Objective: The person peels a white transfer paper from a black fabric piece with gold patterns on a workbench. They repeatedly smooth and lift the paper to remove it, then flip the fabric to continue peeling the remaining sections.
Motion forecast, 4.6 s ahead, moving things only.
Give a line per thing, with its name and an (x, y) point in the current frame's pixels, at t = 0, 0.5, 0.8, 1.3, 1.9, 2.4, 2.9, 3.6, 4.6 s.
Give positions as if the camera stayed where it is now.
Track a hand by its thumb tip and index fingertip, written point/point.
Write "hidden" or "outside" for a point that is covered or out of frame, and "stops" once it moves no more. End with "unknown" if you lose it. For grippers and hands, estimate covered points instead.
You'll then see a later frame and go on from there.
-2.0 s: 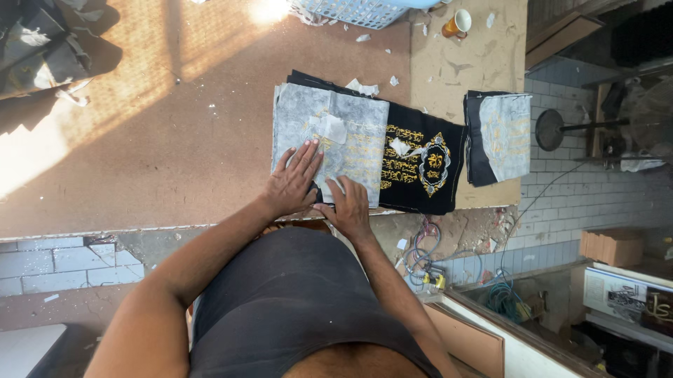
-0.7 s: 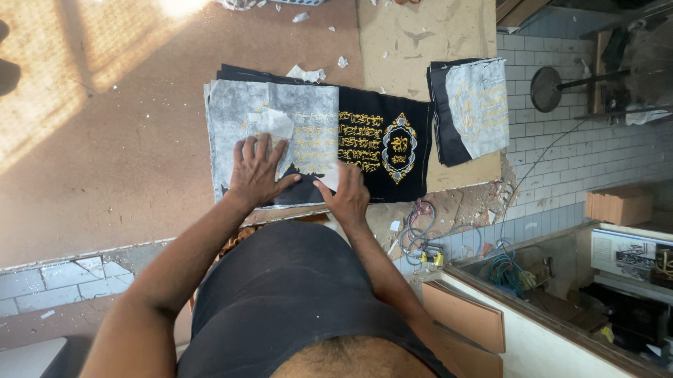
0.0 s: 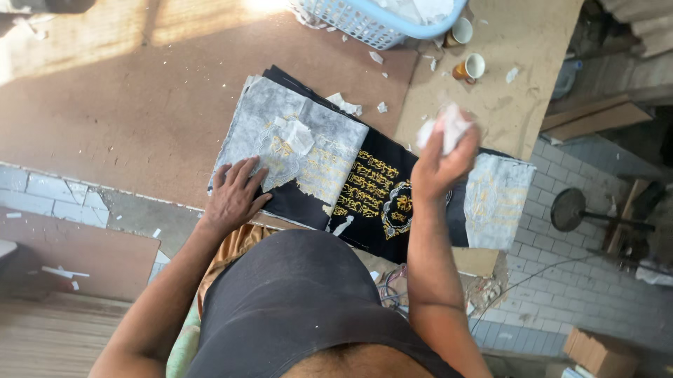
white transfer paper sheet: (298, 142) (298, 142) (303, 142) (305, 138) (304, 135) (315, 144) (288, 133) (290, 128) (296, 144)
left hand: (270, 197)/(264, 168) (235, 221)/(230, 200) (232, 218)/(232, 201) (240, 217)/(237, 201) (239, 214)/(236, 203) (239, 212)/(234, 198) (240, 214)/(236, 200) (234, 208)/(236, 196) (236, 204)/(235, 192)
right hand: (441, 125)/(453, 117) (246, 154)/(250, 124) (234, 180)/(237, 174) (240, 176)/(244, 171) (246, 146)/(251, 145) (275, 100)/(276, 100) (229, 175)/(252, 171) (238, 149)/(257, 136) (295, 66)/(306, 64)

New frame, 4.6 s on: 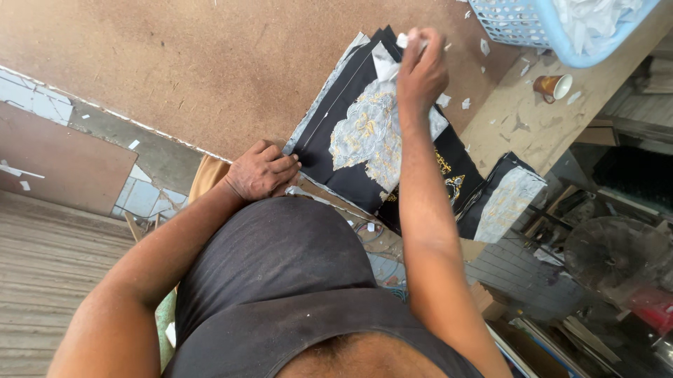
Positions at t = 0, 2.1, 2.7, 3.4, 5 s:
white transfer paper sheet: (376, 126) (399, 120) (399, 120) (396, 133) (375, 133)
left hand: (297, 177)/(299, 164) (384, 109)/(363, 27) (381, 112)/(363, 32) (386, 111)/(379, 45) (381, 108)/(377, 45)
right hand: (416, 36)/(427, 35) (493, 5)/outside (466, 38)/(469, 47) (457, 96)/(471, 98) (572, 7)/(593, 12)

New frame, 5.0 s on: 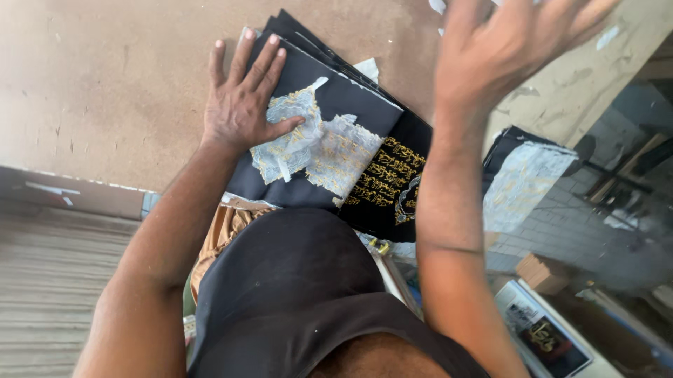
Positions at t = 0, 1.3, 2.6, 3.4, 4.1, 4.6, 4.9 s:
black gold-embroidered fabric panel: (313, 128) (313, 128) (311, 120) (307, 114) (427, 163) (416, 169) (426, 177)
left hand: (305, 123)/(281, 53) (303, 126)/(278, 61) (49, 231)/(44, 224) (243, 167)/(230, 148) (386, 186)/(383, 167) (316, 171)/(321, 148) (308, 173)/(314, 145)
right hand: outside (428, 181)/(450, 175) (244, 200)/(248, 191) (279, 208)/(282, 203) (474, 201)/(476, 193) (461, 209)/(473, 207) (363, 215)/(380, 204)

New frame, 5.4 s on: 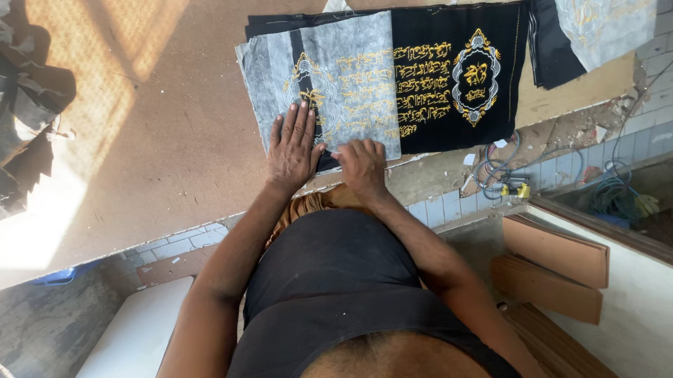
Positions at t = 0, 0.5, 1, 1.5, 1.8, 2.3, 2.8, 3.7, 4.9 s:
white transfer paper sheet: (326, 89) (334, 86) (332, 83) (317, 85) (317, 85) (319, 82) (313, 71) stops
wad of torn white paper: hidden (365, 138) (397, 134) (461, 141) (367, 114) (301, 31) (321, 25) (443, 11) (385, 43)
left hand: (324, 144)/(311, 112) (332, 144)/(319, 110) (331, 143)/(319, 109) (321, 143)/(307, 109) (312, 90)/(279, 53) (317, 62)/(261, 22) (314, 70)/(257, 26) (312, 75)/(254, 27) (313, 69)/(256, 27)
right hand: (336, 153)/(343, 149) (368, 134)/(373, 134) (377, 142)/(410, 130) (473, 139)/(480, 133) (374, 111)/(368, 90) (310, 44)/(313, 28) (321, 25)/(299, 2) (439, 8)/outside (370, 37)/(381, 29)

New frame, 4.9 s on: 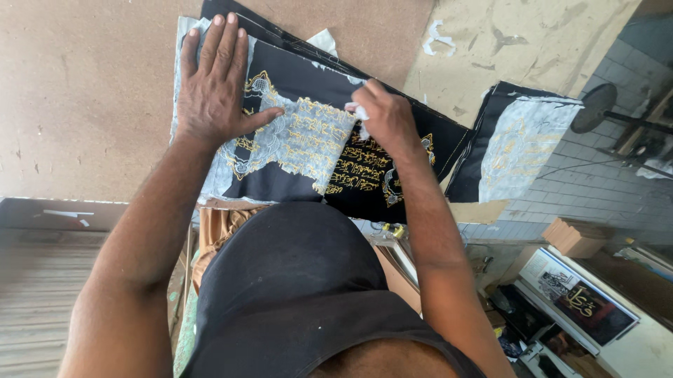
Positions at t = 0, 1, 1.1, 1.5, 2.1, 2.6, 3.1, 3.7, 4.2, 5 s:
black gold-embroidered fabric panel: (273, 126) (273, 126) (273, 126) (273, 126) (273, 126) (273, 126) (270, 125) (267, 109) (268, 123) (258, 127)
white transfer paper sheet: (289, 134) (289, 134) (289, 134) (289, 134) (289, 134) (236, 132) (231, 131) (234, 119) stops
wad of torn white paper: (361, 118) (387, 124) (368, 132) (483, 60) hidden hidden hidden hidden hidden hidden
wad of torn white paper: hidden hidden hidden hidden hidden hidden hidden (179, 149) (255, 91) (243, 89)
left hand: (283, 114)/(237, 32) (283, 116)/(236, 37) (282, 112)/(234, 38) (274, 116)/(229, 36) (129, 151)/(114, 143) (158, 234)/(148, 232) (210, 215)/(190, 197) (207, 204)/(192, 189) stops
right hand: (350, 104)/(363, 103) (378, 97)/(393, 101) (359, 102)/(368, 107) (503, 42)/(501, 43) (243, 110)/(246, 65) (196, 211)/(200, 196) (186, 190)/(184, 174) (185, 162)/(186, 141) (245, 89)/(243, 84) (226, 86)/(238, 81)

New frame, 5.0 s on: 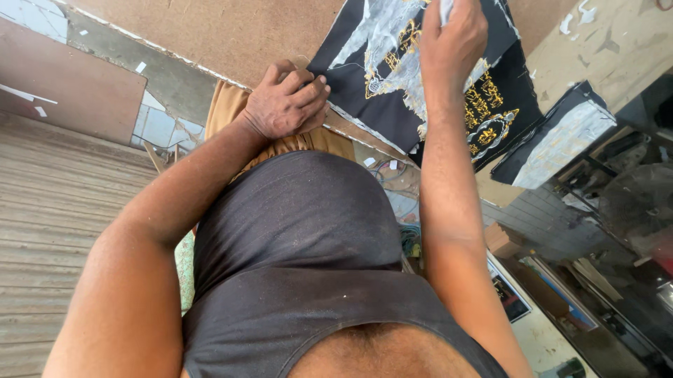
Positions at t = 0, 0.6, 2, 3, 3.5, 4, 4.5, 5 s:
white transfer paper sheet: (394, 44) (403, 38) (411, 44) (410, 51) (403, 63) (405, 69) (406, 60) (403, 64)
wad of torn white paper: (446, 11) (434, 8) hidden (395, 29) outside (374, 53) (386, 42) outside
left hand: (324, 110)/(326, 89) (327, 112)/(329, 91) (338, 99)/(339, 70) (349, 88)/(334, 45) (356, 86)/(329, 46) (360, 95)/(328, 44) stops

